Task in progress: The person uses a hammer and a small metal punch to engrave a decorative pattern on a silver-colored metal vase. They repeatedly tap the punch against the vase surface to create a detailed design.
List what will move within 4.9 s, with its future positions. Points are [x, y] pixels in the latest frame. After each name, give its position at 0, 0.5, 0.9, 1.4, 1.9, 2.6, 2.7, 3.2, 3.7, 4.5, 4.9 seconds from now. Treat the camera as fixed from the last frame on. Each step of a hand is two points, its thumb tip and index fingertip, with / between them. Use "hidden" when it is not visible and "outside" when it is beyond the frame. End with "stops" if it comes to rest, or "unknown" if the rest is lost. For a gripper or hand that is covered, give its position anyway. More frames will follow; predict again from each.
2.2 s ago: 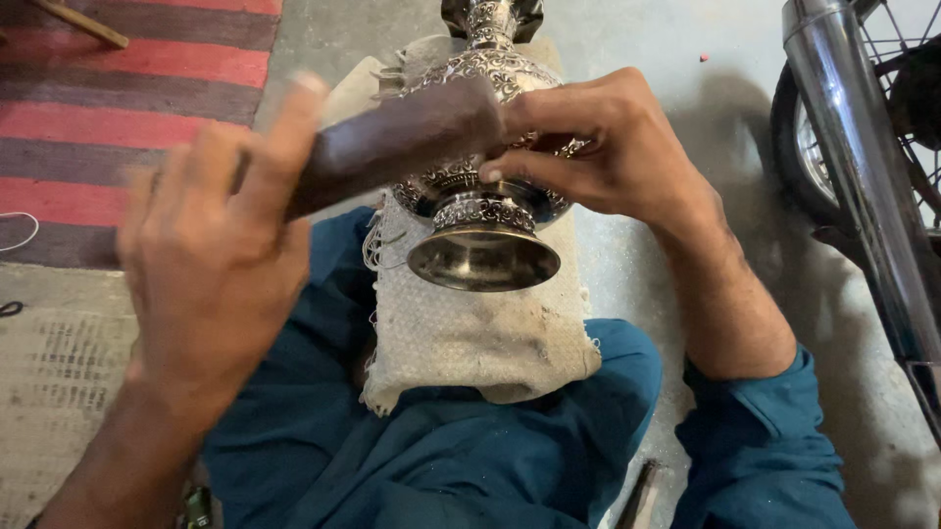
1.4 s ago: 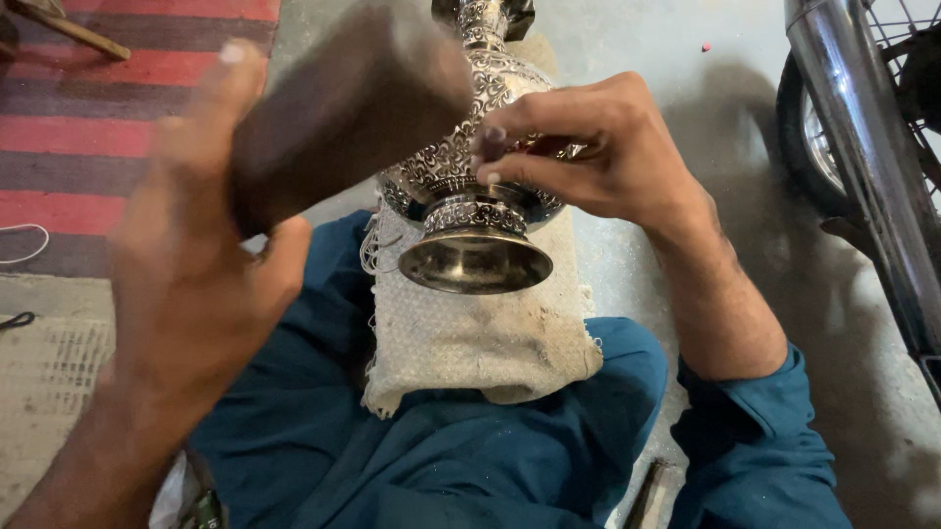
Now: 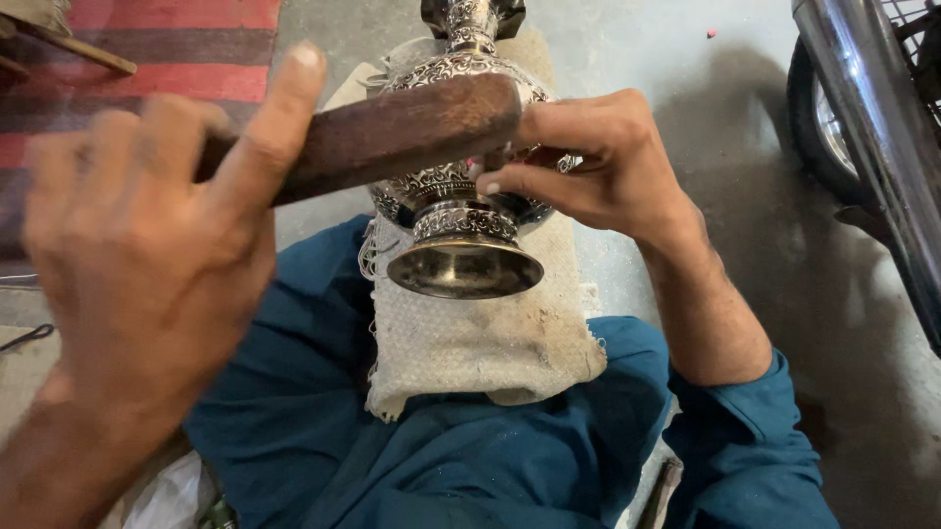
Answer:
dark wooden mallet stick: [272, 162] [278, 160] [274, 153] [291, 162] [296, 156] [305, 142] [322, 150] [324, 135] [317, 118] [386, 129] [309, 113]
small metal punch with red end: [491, 159] [489, 170] [494, 165] hidden hidden [488, 185] hidden hidden hidden hidden [535, 168]
left hand: [246, 169]/[304, 74] [219, 186]/[284, 91] [243, 170]/[303, 69] [239, 179]/[303, 74] [235, 163]/[327, 83] [255, 143]/[359, 64] [271, 155]/[356, 56] [283, 139]/[379, 55] [324, 173]/[395, 35] [308, 148]/[425, 33] [264, 159]/[374, 51]
right hand: [494, 182]/[492, 159] [498, 184]/[491, 158] [497, 186]/[514, 174] [502, 184]/[497, 172] [504, 185]/[502, 177] [506, 195]/[504, 175] [505, 189]/[506, 178] [508, 184]/[519, 175] [505, 199]/[504, 182] [507, 199]/[511, 180] [528, 175]/[527, 156]

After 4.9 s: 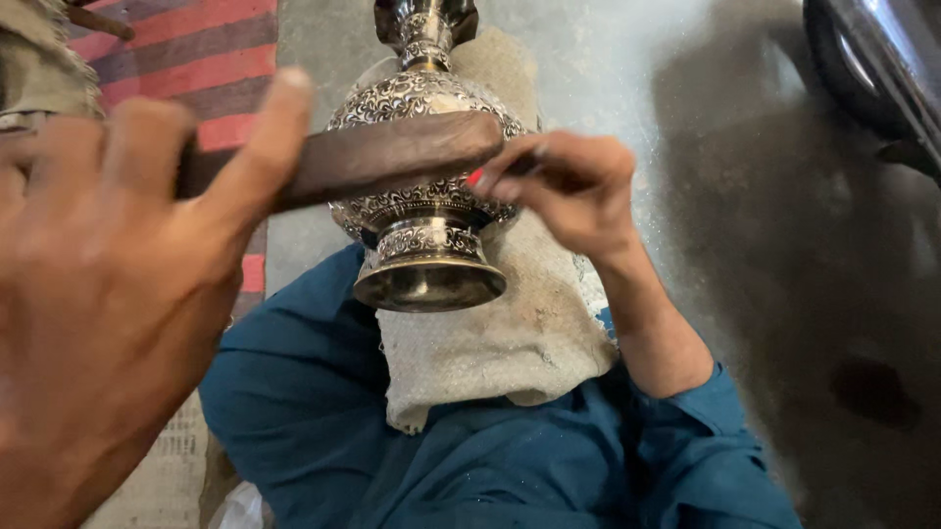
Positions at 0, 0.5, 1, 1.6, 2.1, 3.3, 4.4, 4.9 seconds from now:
engraved silver vase: [426, 165] [426, 165] [441, 151] [446, 149] [514, 166] [434, 162] stops
dark wooden mallet stick: [221, 173] [375, 386] [368, 413] [368, 413] [368, 413] [285, 366] [273, 325] [257, 311]
small metal punch with red end: [507, 168] [584, 277] [547, 280] [593, 252] [656, 303] [399, 136] [370, 165] [374, 166]
beige cloth-covered work stand: [485, 332] [485, 332] [485, 332] [485, 332] [505, 291] [475, 311] stops
left hand: [228, 210]/[296, 95] [385, 418]/[369, 358] [519, 255]/[536, 235] [384, 244]/[382, 218] [448, 232]/[458, 210] [359, 344]/[324, 334] [380, 323]/[326, 290] [369, 301]/[293, 246]
right hand: [502, 175]/[497, 156] [588, 285]/[577, 273] [527, 273]/[515, 273] [565, 232]/[576, 236] [634, 279]/[637, 284] [413, 171]/[393, 139] [397, 181]/[381, 167] [401, 173]/[383, 163]

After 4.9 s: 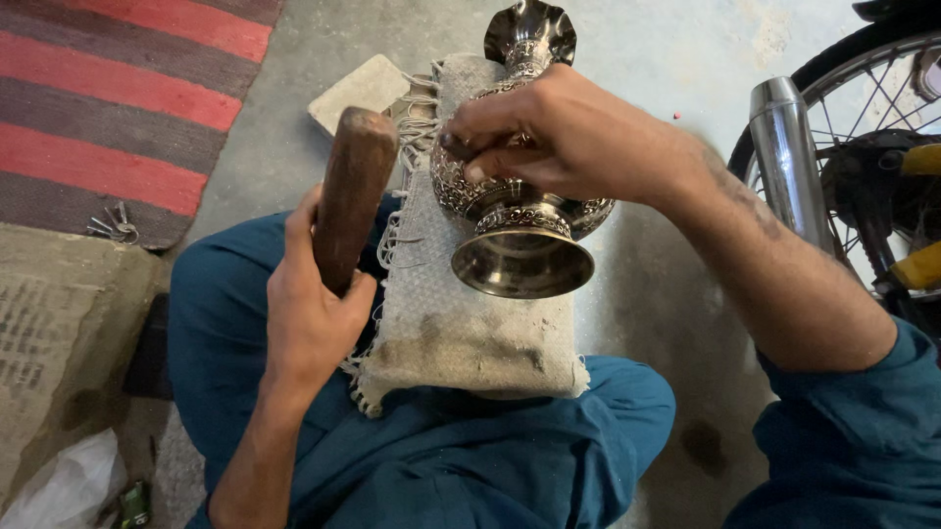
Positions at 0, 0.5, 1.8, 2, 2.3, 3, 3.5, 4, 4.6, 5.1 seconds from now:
dark wooden mallet stick: [341, 242] [339, 215] [349, 198] [355, 194] [327, 199] [356, 183] [359, 174] [372, 165] [375, 163] [378, 156]
small metal punch with red end: [453, 145] [449, 146] [456, 145] [457, 144] [456, 150] [467, 149] [472, 143] [475, 146] [489, 144] [496, 143]
left hand: [366, 269]/[319, 186] [345, 249]/[315, 153] [338, 237]/[316, 144] [336, 242]/[320, 148] [338, 226]/[273, 123] [342, 235]/[301, 135] [315, 220]/[323, 127] [327, 199]/[313, 114] [316, 210]/[333, 112] [309, 193]/[326, 95]
right hand: [478, 163]/[460, 146] [476, 166]/[459, 149] [479, 174]/[463, 153] [473, 176]/[459, 154] [480, 174]/[463, 154] [488, 170]/[472, 157] [487, 175]/[469, 153] [496, 174]/[477, 149] [497, 179]/[489, 154] [505, 177]/[490, 144]

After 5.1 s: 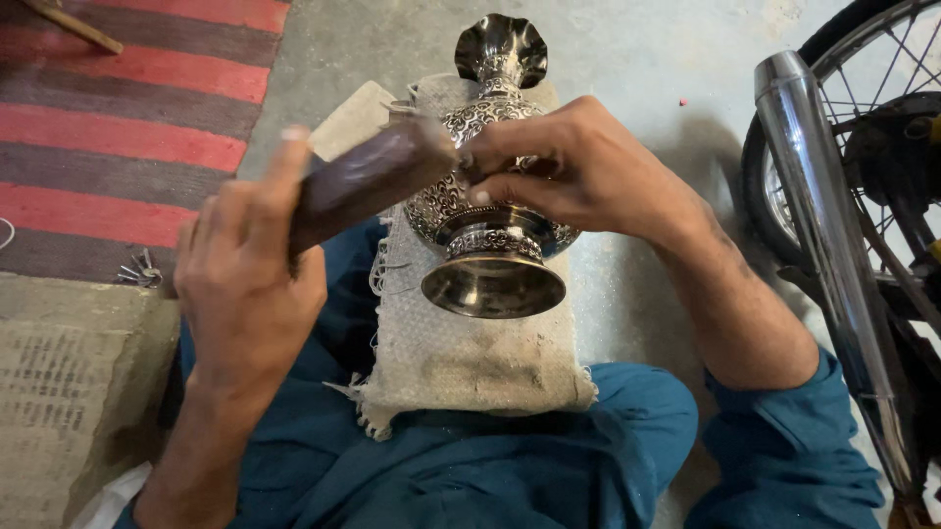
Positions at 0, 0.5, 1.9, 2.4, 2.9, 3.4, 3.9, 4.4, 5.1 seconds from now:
dark wooden mallet stick: [309, 212] [299, 203] [318, 198] [307, 188] [318, 185] [335, 168] [313, 179] [310, 170] [316, 165]
small metal punch with red end: [468, 165] [473, 166] [492, 174] [497, 176] [505, 181] [509, 182] [509, 188] [514, 191] hidden
left hand: [298, 230]/[293, 141] [288, 226]/[306, 141] [302, 202]/[331, 123] [280, 182]/[331, 113] [322, 183]/[316, 88] [326, 209]/[322, 70] [295, 173]/[354, 103] [301, 149]/[380, 92] [325, 148]/[403, 90]
right hand: [480, 196]/[463, 166] [485, 197]/[467, 168] [496, 198]/[481, 168] [501, 199]/[489, 174] [503, 201]/[493, 181] [507, 206]/[500, 181] [508, 204]/[503, 186] [510, 206]/[508, 188] [517, 209]/[511, 190]

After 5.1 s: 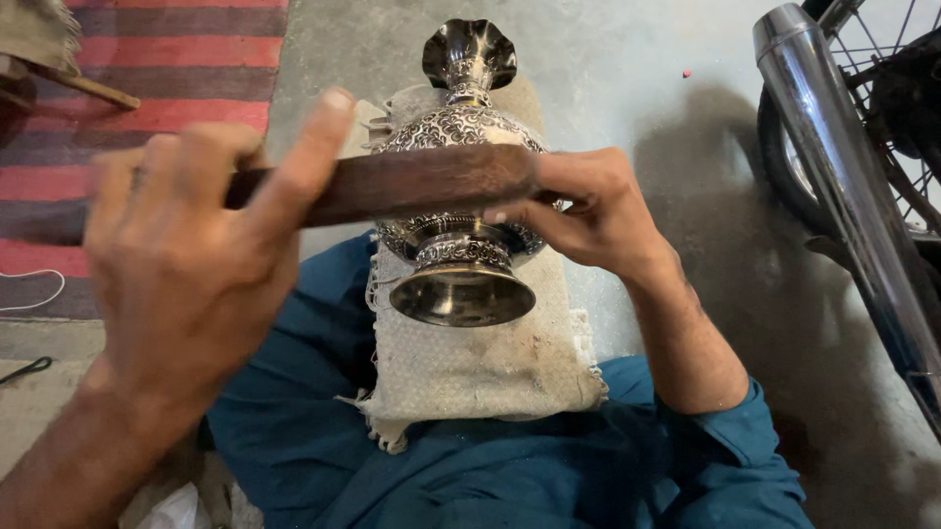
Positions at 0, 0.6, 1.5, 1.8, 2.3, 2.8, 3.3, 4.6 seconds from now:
dark wooden mallet stick: [272, 197] [278, 195] [281, 192] [282, 187] [326, 186] [340, 179] [289, 170] [362, 432]
left hand: [285, 178]/[342, 114] [292, 184]/[344, 115] [310, 179]/[374, 121] [303, 167]/[389, 105] [343, 198]/[378, 99] [331, 170]/[402, 90] [347, 157]/[424, 99] [341, 381]/[308, 355]
right hand: [498, 211]/[489, 193] [500, 214]/[494, 196] [510, 217]/[512, 199] [509, 217]/[505, 201] [512, 218]/[513, 202] [514, 222]/[525, 186] [510, 222]/[514, 206] [678, 253]/[680, 247]

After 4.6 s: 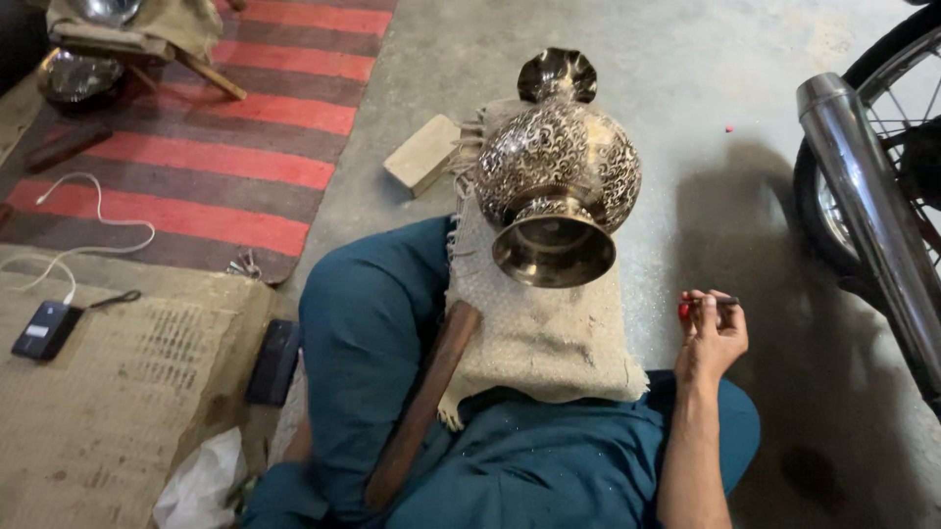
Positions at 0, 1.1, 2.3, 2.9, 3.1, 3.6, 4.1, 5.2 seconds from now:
engraved silver vase: [557, 173] [557, 173] [557, 173] [542, 177] [535, 180] [550, 176] stops
dark wooden mallet stick: [423, 403] [423, 403] [423, 403] [423, 403] [423, 403] [400, 388] [387, 380] [404, 195]
small metal punch with red end: [712, 303] [665, 301] [682, 301] [661, 230] [643, 206] [629, 148] [549, 156] [540, 153]
left hand: [380, 363]/[350, 336] [246, 457]/[200, 468] [214, 332]/[212, 326] [559, 269]/[592, 246] [528, 252]/[562, 234] [471, 281]/[468, 251] [407, 410]/[386, 380] [403, 240]/[394, 165]
right hand: [714, 283]/[716, 278] [664, 284]/[665, 278] [681, 292]/[681, 288] [671, 222]/[680, 217] [652, 203]/[659, 192] [612, 162]/[621, 124] [555, 181]/[540, 145] [549, 175]/[533, 146]

